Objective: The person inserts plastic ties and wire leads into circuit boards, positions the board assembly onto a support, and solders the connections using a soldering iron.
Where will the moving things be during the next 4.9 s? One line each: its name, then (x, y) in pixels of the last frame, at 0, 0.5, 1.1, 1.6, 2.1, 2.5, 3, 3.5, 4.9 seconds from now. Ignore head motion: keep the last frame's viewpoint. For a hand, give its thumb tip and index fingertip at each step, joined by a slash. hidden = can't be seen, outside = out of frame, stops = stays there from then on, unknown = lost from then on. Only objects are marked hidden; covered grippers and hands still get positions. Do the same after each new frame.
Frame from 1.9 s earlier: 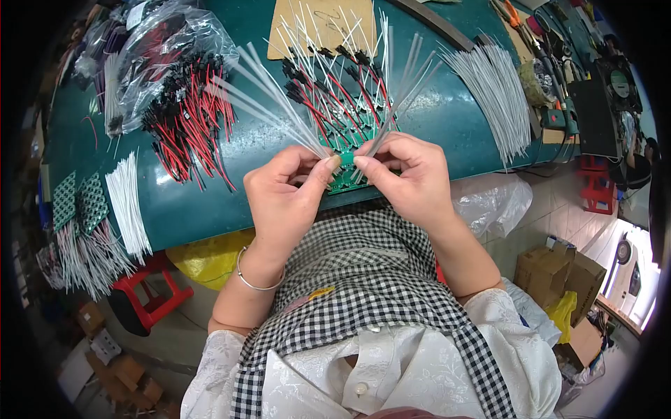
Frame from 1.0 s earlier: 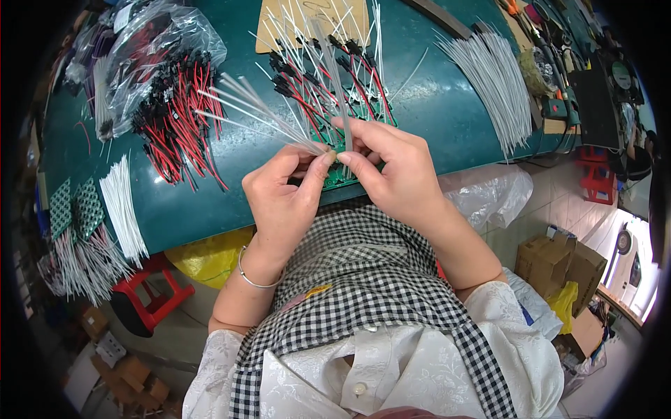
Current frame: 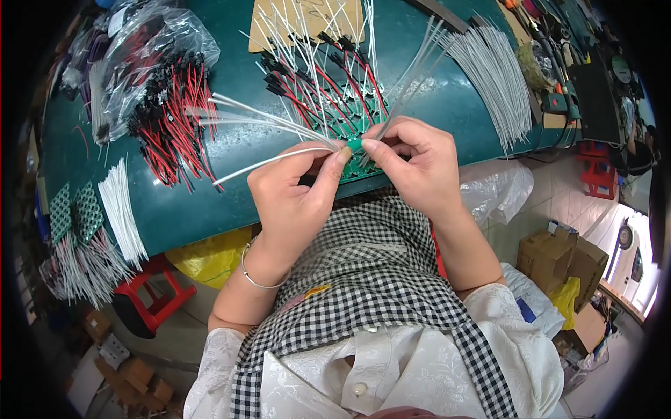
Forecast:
bunch of white wires: (275, 123) (278, 120) (279, 124) (300, 106) (298, 116) (294, 119) (296, 123) (315, 102) (326, 100)
bunch of gray wires: (405, 89) (349, 92) (421, 104) (428, 106) (427, 99) (382, 86) (410, 92) (445, 107) (440, 100)
left hand: (341, 154)/(337, 147) (342, 151)/(339, 144) (342, 151)/(339, 144) (339, 150)/(334, 144) (356, 148)/(352, 141) (357, 148)/(355, 140) (359, 146)/(355, 141) (356, 145)/(352, 136) (374, 142)/(374, 128)
right hand: (368, 142)/(371, 139) (357, 146)/(355, 128) (381, 143)/(378, 143) (388, 139)/(394, 141) (386, 140)/(389, 135) (377, 138)/(379, 118) (386, 141)/(385, 127) (402, 135)/(402, 133) (417, 133)/(417, 103)

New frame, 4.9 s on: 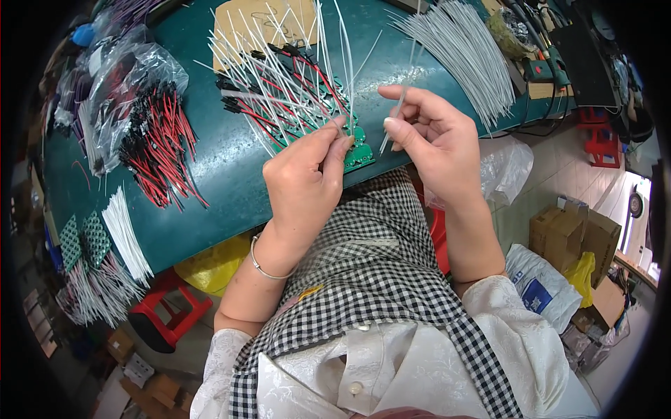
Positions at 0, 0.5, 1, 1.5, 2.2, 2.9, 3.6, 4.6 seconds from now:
bunch of white wires: (291, 106) (218, 155) (226, 160) (228, 158) (231, 161) (119, 187) hidden hidden
bunch of gray wires: (405, 86) (359, 113) (337, 133) (318, 137) (303, 144) hidden hidden hidden
left hand: (346, 140)/(342, 126) (272, 182)/(274, 177) (283, 182)/(284, 175) (283, 184)/(286, 173) (285, 184)/(288, 174) (144, 214)/(133, 203) (211, 191)/(204, 198) (226, 192)/(219, 187)
right hand: (386, 124)/(381, 94) (323, 169)/(328, 168) (307, 175)/(314, 170) (307, 177)/(307, 170) (311, 175)/(297, 160) (477, 85)/(481, 64) (422, 118)/(420, 96) (346, 150)/(341, 150)

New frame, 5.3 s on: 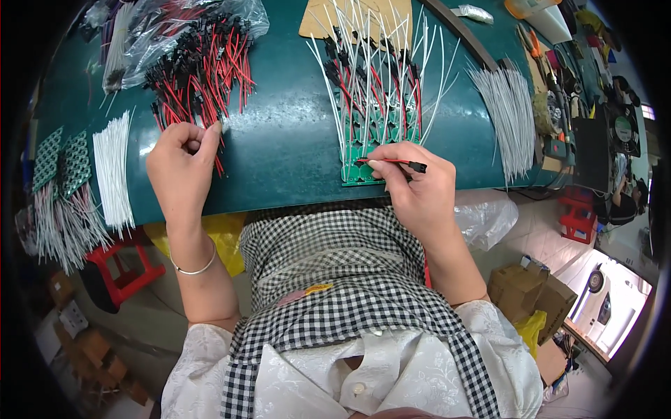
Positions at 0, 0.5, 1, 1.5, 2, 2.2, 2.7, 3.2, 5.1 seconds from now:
red-black connector lead: (394, 161) (387, 162) (352, 133) (338, 120) stops
red-black connector lead: hidden (247, 141) (232, 158) (368, 184) (415, 156) (410, 159) (413, 158) (409, 152) (369, 118)
red-black connector lead: hidden (269, 134) (269, 134) (269, 134) (269, 134) (269, 134) (277, 126) (276, 126) (427, 151)
red-black connector lead: hidden (261, 152) (261, 152) (261, 152) (261, 152) (261, 152) (272, 128) (269, 142) (278, 142)
left hand: (216, 125)/(200, 141) (249, 141)/(244, 147) (227, 146)/(236, 145) (354, 204)/(355, 192) (294, 169)/(290, 164) (276, 149)/(254, 145) (269, 146)/(258, 154) (253, 133)/(246, 144) (274, 150)/(262, 149)
right hand: (380, 158)/(376, 154) (379, 158)/(376, 153) (357, 155)/(369, 151) (361, 186)/(363, 175) (394, 155)/(391, 152) (390, 158)/(390, 152) (395, 157)/(395, 154) (391, 154)/(392, 155) (407, 153)/(406, 154)

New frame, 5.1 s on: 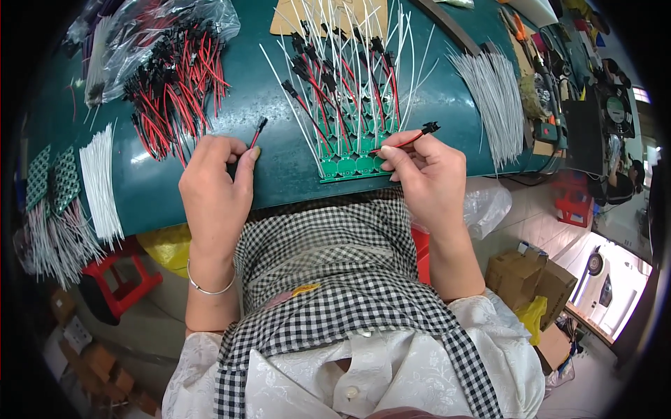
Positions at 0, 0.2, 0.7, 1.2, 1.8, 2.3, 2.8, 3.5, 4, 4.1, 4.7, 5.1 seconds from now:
red-black connector lead: (406, 141) (403, 140) (381, 153) (377, 124) hidden hidden hidden hidden hidden hidden hidden hidden
red-black connector lead: (253, 144) (256, 145) (225, 137) (230, 150) (389, 184) (427, 155) (428, 152) (386, 130) (375, 117) stops
red-black connector lead: hidden hidden hidden hidden hidden hidden (182, 111) (270, 129) (396, 170) (429, 145) (438, 135) (440, 135)
left hand: (252, 152)/(239, 152) (248, 150)/(240, 151) (218, 146)/(220, 137) (233, 155)/(240, 148) (355, 209)/(360, 207) (210, 113)/(192, 117) (184, 115)/(182, 125) (223, 146)/(222, 134) (354, 208)/(366, 196) (341, 203)/(353, 196) (102, 181)/(89, 182) (106, 182)/(92, 194)
right hand: (388, 145)/(387, 146) (385, 146)/(386, 145) (387, 151)/(389, 145) (371, 145)/(382, 147) (408, 175)/(408, 162) (399, 150)/(397, 147) (399, 148)/(399, 144) (383, 143)/(399, 143) (368, 199)/(361, 169) (416, 156)/(408, 153) (416, 144)/(415, 140) (417, 143)/(415, 139)

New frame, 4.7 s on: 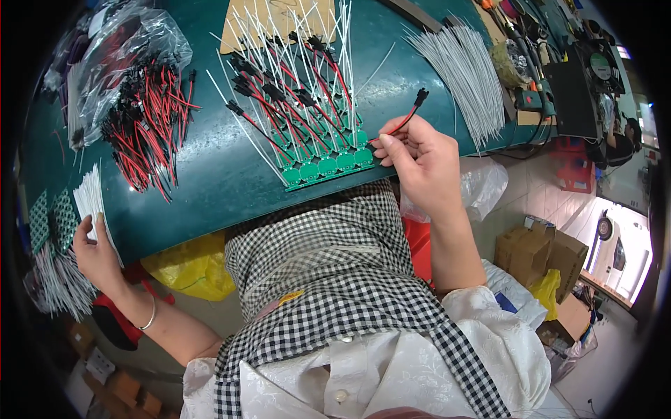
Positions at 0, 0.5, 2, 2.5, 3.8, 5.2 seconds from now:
red-black connector lead: (403, 123) (405, 122) (343, 110) (343, 110) (343, 110) hidden
second bunch of white wires: hidden hidden (97, 233) (133, 187) (224, 133) (253, 129)
second bunch of gray wires: hidden hidden hidden (461, 86) (395, 116) (372, 121)
left hand: (99, 216)/(87, 219) (103, 216)/(92, 229) (91, 225)/(89, 232) (160, 179)/(158, 165) (285, 174)/(287, 175) (299, 176)/(294, 168)
right hand: (385, 136)/(383, 132) (385, 134)/(383, 131) (441, 97)/(452, 91) (469, 109)/(466, 101) (358, 152)/(357, 148) (327, 163)/(329, 160)

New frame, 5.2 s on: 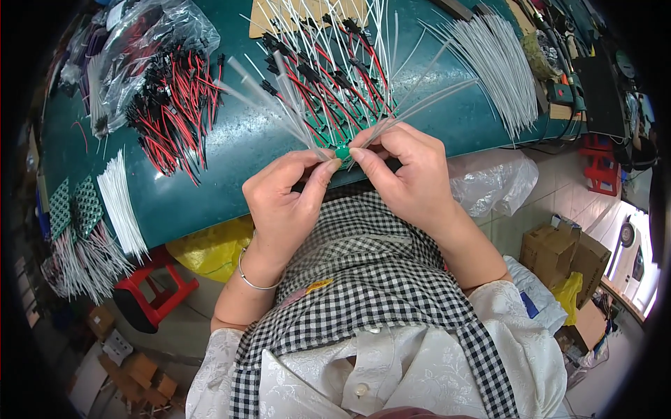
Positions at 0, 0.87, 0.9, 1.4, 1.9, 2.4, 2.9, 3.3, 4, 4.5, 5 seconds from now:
second bunch of white wires: (285, 113) (299, 96) (295, 100) (295, 99) (297, 104) (320, 105) (338, 96) (341, 96) (338, 100) (337, 100) (350, 91)
second bunch of gray wires: (407, 107) (375, 116) (383, 119) (415, 117) (401, 118) (396, 117) (432, 115) (432, 118) (407, 109) (399, 112) (408, 102)
left hand: (333, 161)/(327, 154) (347, 158)/(345, 149) (346, 155)/(345, 147) (345, 153)/(343, 148) (344, 153)/(340, 149) (344, 156)/(341, 140) (361, 151)/(361, 142) (362, 150)/(362, 141) (361, 152)/(360, 144) (361, 152)/(360, 145) (363, 152)/(362, 139)
right hand: (361, 149)/(364, 146) (374, 139)/(370, 122) (378, 139)/(376, 124) (378, 143)/(378, 140) (373, 148)/(373, 143) (381, 147)/(377, 129) (396, 142)/(395, 135) (398, 143)/(397, 137) (383, 143)/(381, 134) (395, 143)/(385, 121) (396, 142)/(390, 123)

